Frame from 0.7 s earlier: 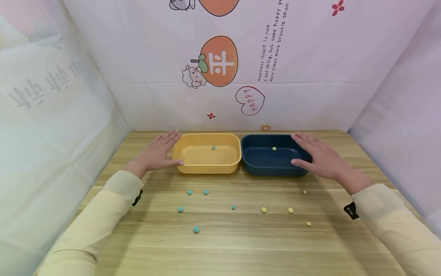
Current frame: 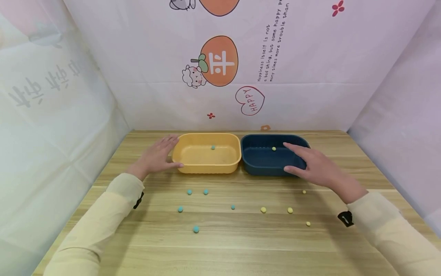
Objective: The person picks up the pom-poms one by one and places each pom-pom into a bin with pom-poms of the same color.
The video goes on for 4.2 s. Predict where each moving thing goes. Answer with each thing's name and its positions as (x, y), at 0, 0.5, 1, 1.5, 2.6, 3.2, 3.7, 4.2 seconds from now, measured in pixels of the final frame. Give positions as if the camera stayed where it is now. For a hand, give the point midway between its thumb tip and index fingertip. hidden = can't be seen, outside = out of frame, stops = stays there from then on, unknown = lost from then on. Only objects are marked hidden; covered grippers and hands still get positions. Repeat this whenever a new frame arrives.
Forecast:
right hand: (288, 157) (276, 170) (261, 183) (249, 192) (236, 210) stops

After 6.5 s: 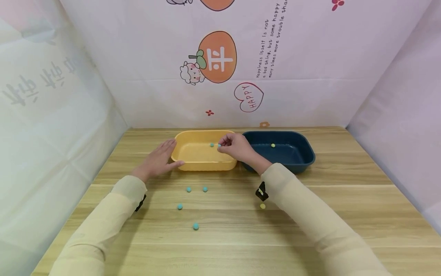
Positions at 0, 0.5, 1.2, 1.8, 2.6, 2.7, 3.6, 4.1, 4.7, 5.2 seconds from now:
small blue pom-pom: (219, 146) (211, 141) hidden hidden hidden hidden hidden hidden hidden hidden
right hand: (223, 148) (215, 142) (213, 140) (213, 139) (211, 159) (211, 164) (208, 188) stops

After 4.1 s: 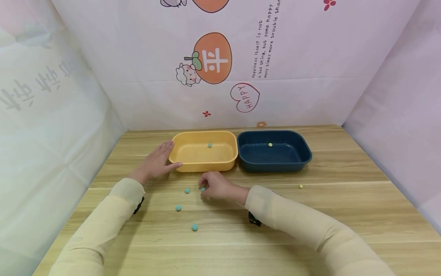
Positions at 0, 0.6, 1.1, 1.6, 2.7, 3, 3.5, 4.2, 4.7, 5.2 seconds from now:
blue pom-pom: (203, 189) (203, 189) (203, 190) (203, 187) (204, 174) (204, 162) (203, 152) (200, 141) (192, 146) (182, 153)
right hand: (205, 191) (206, 191) (205, 191) (206, 188) (207, 174) (206, 163) (205, 151) (204, 140) stops

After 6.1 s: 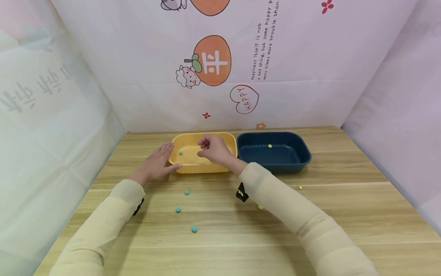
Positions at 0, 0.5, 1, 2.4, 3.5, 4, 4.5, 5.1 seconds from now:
blue pom-pom: (194, 228) (194, 228) (194, 228) (194, 228) (194, 225) (194, 215) (194, 200) (198, 167)
right hand: (203, 151) (199, 171) (193, 198) (197, 231) (199, 228) (198, 218) (198, 203) (202, 170)

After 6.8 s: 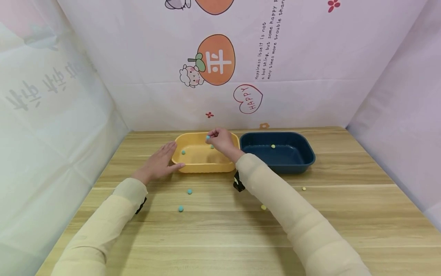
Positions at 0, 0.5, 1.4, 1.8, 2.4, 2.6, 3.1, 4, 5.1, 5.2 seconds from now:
blue pom-pom: (208, 138) (210, 139) (211, 149) stops
right hand: (211, 139) (213, 139) (212, 140) (211, 140) (201, 154) (198, 162) (190, 183) (191, 192) stops

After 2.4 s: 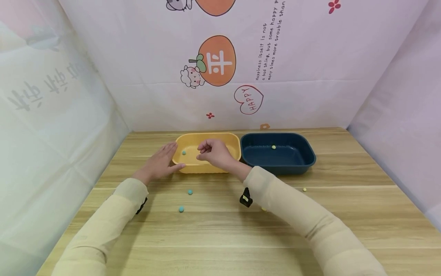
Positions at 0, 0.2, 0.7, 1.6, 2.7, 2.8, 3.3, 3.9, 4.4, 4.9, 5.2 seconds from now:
blue pom-pom: (190, 192) (190, 192) (190, 192) (190, 191) (189, 192) (189, 192) (189, 192) (190, 187) (193, 177) (197, 163) (200, 156)
right hand: (202, 155) (198, 162) (191, 184) (191, 192) (192, 195) (192, 195) (192, 194) (193, 189) (197, 179) (199, 164) (202, 157)

